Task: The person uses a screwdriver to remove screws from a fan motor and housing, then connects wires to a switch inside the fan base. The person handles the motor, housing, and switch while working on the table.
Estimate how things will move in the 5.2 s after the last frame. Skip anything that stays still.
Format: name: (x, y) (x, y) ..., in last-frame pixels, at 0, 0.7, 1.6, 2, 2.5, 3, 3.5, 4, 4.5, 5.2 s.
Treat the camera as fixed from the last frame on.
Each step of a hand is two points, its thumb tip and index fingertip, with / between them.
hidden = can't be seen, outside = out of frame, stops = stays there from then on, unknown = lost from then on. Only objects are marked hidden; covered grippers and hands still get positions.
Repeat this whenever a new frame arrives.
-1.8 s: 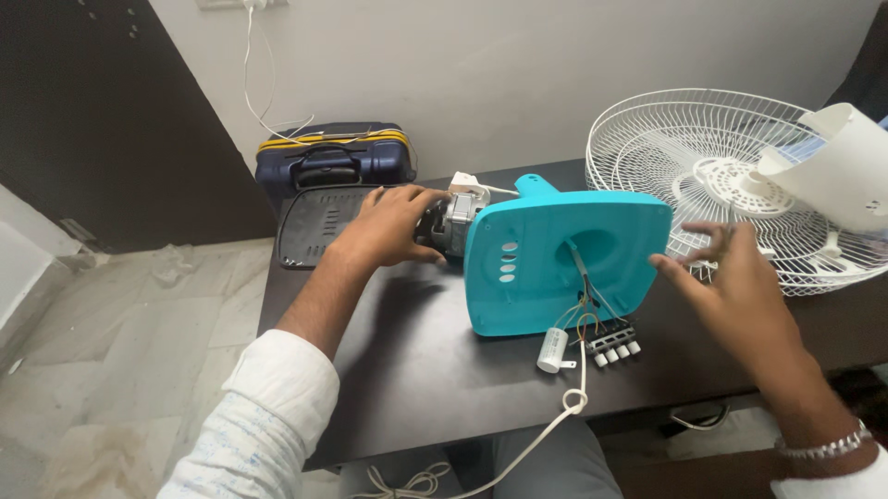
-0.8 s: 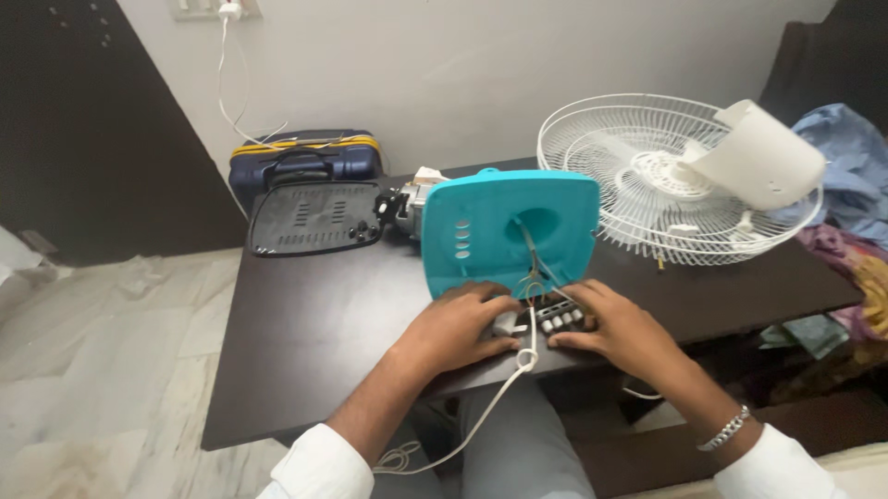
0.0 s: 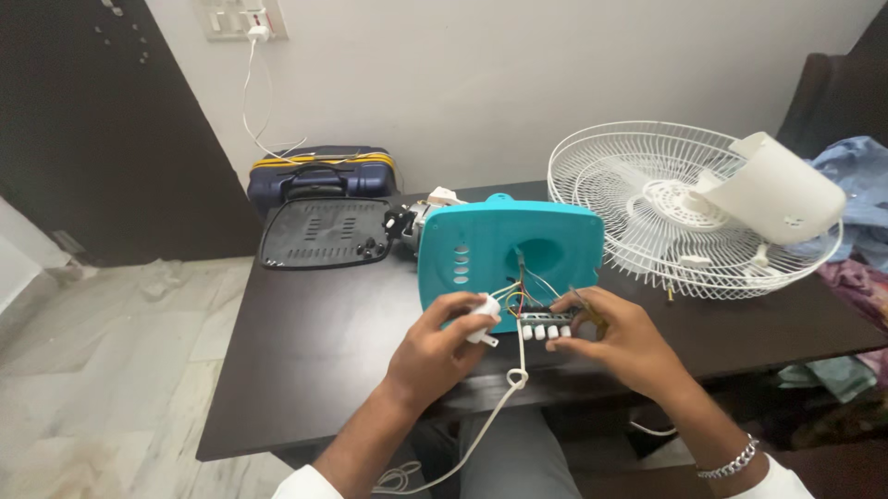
black switch with white push buttons: (545, 323) (512, 332) (528, 331) (486, 300) (486, 277) (483, 275) (469, 276) stops
white cylindrical capacitor: (481, 317) (512, 290) (589, 313) (584, 316) (530, 335) stops
yellow-handled screwdriver: (591, 313) (573, 306) (588, 265) (597, 300) (558, 283) (530, 266) (498, 261) (497, 257) (509, 280) (502, 273)
left hand: (484, 341)/(489, 318) (486, 309)/(516, 296) (527, 342)/(519, 316) (482, 322)/(490, 300) (476, 308)/(462, 294) (457, 303)/(458, 289) (454, 290)/(435, 236) (469, 285)/(441, 247) (466, 284)/(441, 247) (468, 284)/(446, 232)
right hand: (552, 346)/(555, 311) (540, 315)/(532, 282) (576, 277)/(567, 278) (564, 316)/(565, 303) (510, 302)/(521, 253) (492, 282)/(495, 255) (472, 272)/(488, 261) (471, 268)/(488, 240) (480, 288)/(483, 263) (476, 274)/(481, 254)

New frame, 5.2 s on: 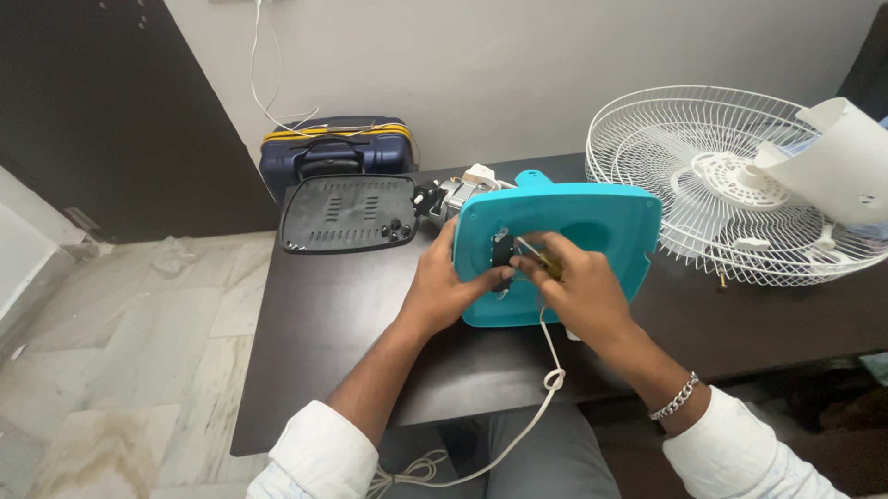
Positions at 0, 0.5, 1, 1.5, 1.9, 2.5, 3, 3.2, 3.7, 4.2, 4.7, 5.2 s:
yellow-handled screwdriver: (547, 262) (548, 266) (615, 247) hidden hidden hidden hidden hidden hidden hidden hidden hidden
black vented cover plate: (350, 212) (350, 212) (350, 212) (350, 212) (350, 212) (350, 212) (350, 212) (350, 212) (351, 214) (340, 254) (350, 277) (350, 277)
left hand: (510, 274)/(484, 216) (509, 277)/(473, 196) (506, 277)/(465, 196) (507, 275)/(472, 218) (509, 275)/(474, 213) (501, 279)/(477, 214) (484, 266)/(472, 224) (421, 223)/(444, 211) (373, 270)/(351, 242) (371, 324)/(343, 290) (321, 331)/(316, 304) (298, 317)/(285, 299)
right hand: (518, 263)/(523, 241) (518, 267)/(522, 248) (578, 233)/(588, 241) (541, 288)/(552, 268) (530, 302)/(531, 282) (512, 281)/(505, 253) stops

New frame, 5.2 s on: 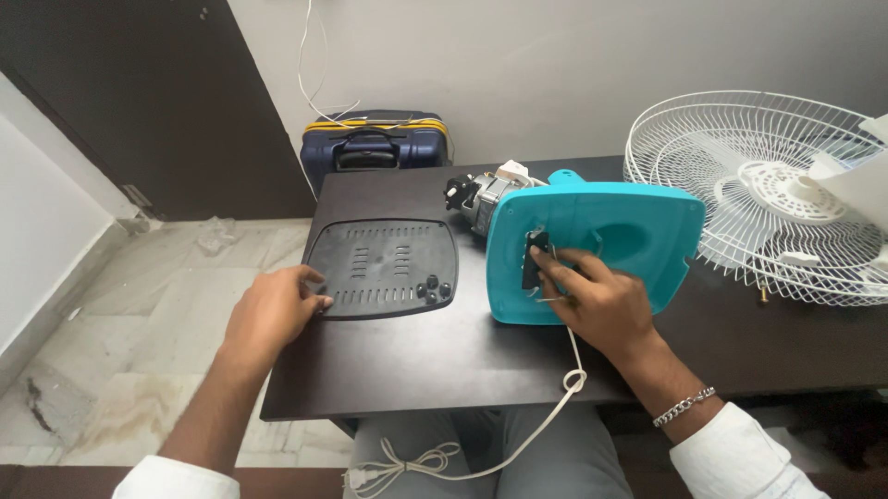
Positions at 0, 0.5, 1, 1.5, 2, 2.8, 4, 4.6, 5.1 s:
yellow-handled screwdriver: hidden hidden hidden hidden hidden hidden hidden (588, 282) (578, 241)
small metal screw: (322, 291) (322, 257) (478, 249) (547, 237) (548, 237) (544, 234) hidden hidden hidden
left hand: (328, 301)/(317, 282) (324, 269)/(318, 249) (477, 263)/(467, 231) (541, 243)/(530, 219) (540, 236)/(524, 204) (537, 239)/(533, 227) (535, 245)/(540, 229) (522, 245)/(535, 232) (525, 248)/(531, 234)
right hand: (544, 277)/(535, 251) (546, 277)/(537, 250) (542, 279)/(535, 251) (542, 283)/(539, 253) (543, 281)/(539, 255) (541, 284)/(538, 254) (541, 281)/(538, 257) (550, 283)/(567, 252) (567, 252)/(569, 222)

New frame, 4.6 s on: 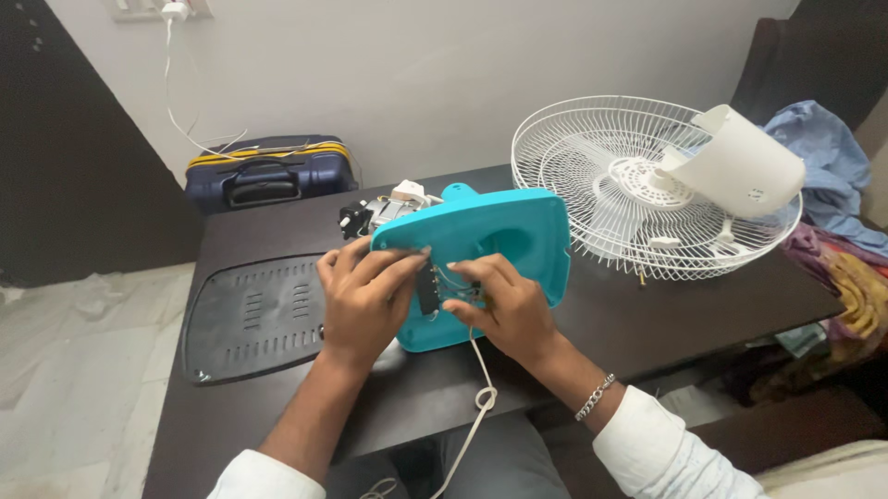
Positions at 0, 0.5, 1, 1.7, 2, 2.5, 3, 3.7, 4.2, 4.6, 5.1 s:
black switch with white push buttons: (427, 288) (429, 290) (426, 292) (426, 292) (427, 295) (424, 301) (424, 305) stops
yellow-handled screwdriver: (484, 297) (463, 261) (437, 258) (471, 292) (460, 301) (476, 322) (482, 317) (468, 321) (461, 315) (459, 311) (450, 314)
left hand: (415, 270)/(424, 255) (419, 272)/(422, 258) (418, 272)/(421, 260) (420, 271)/(415, 260) (418, 274)/(413, 262) (421, 274)/(414, 268) (418, 277)/(415, 266) (415, 280)/(408, 270) stops
right hand: (449, 303)/(460, 270) (455, 272)/(451, 243) (442, 273)/(439, 239) (465, 310)/(466, 295) (460, 321)/(458, 304) (470, 345)/(481, 319) (474, 322)/(485, 308) (450, 326)/(465, 309) (442, 318)/(457, 301) (444, 318)/(449, 300) (441, 326)/(437, 303)

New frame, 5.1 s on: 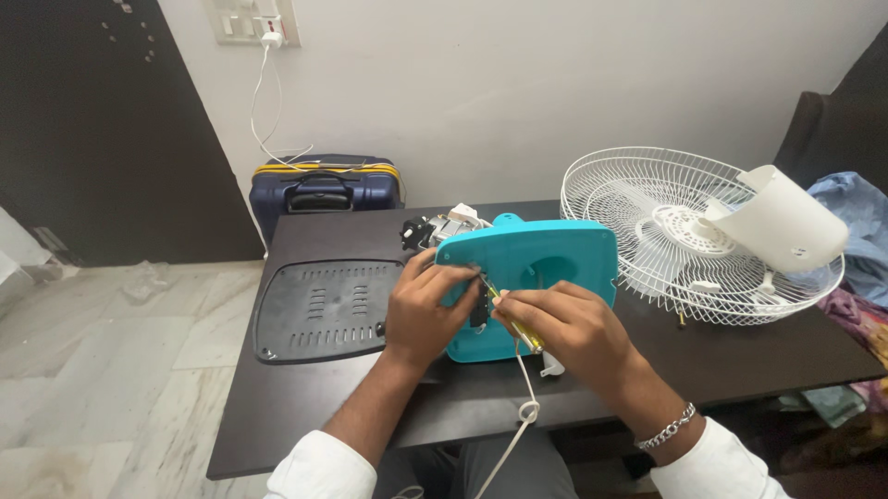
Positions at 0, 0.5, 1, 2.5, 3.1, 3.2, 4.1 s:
teal fan base with motor: (526, 288) (526, 287) (526, 287) (527, 275) (530, 272) (529, 270) (530, 279)
black switch with white push buttons: (480, 308) (478, 310) (476, 310) (492, 295) (488, 293) (488, 291) (483, 299)
yellow-handled screwdriver: (511, 313) (499, 312) (485, 311) (490, 301) (485, 307) (486, 304) (494, 308)
right hand: (500, 324)/(501, 301) (495, 323)/(479, 295) (487, 357)/(465, 348) (486, 346)/(470, 346) (483, 356)/(466, 356) (483, 356)/(469, 356) (491, 340)/(478, 351)

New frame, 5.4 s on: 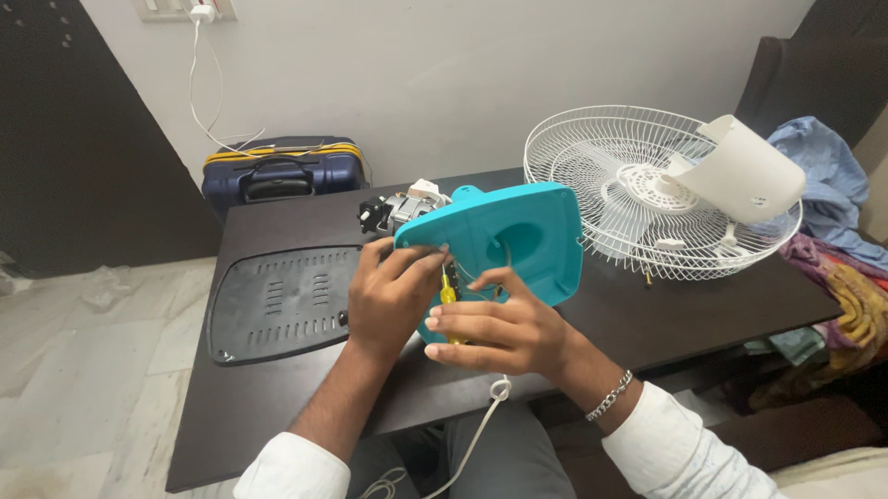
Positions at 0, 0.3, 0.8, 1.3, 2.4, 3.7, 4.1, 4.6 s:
right hand: (444, 347)/(434, 350) (445, 315)/(443, 327) (463, 323)/(455, 332) (460, 329)/(453, 331) (455, 334)/(451, 330) (452, 324)/(451, 330) (465, 330)/(453, 331) (446, 331)/(434, 337)

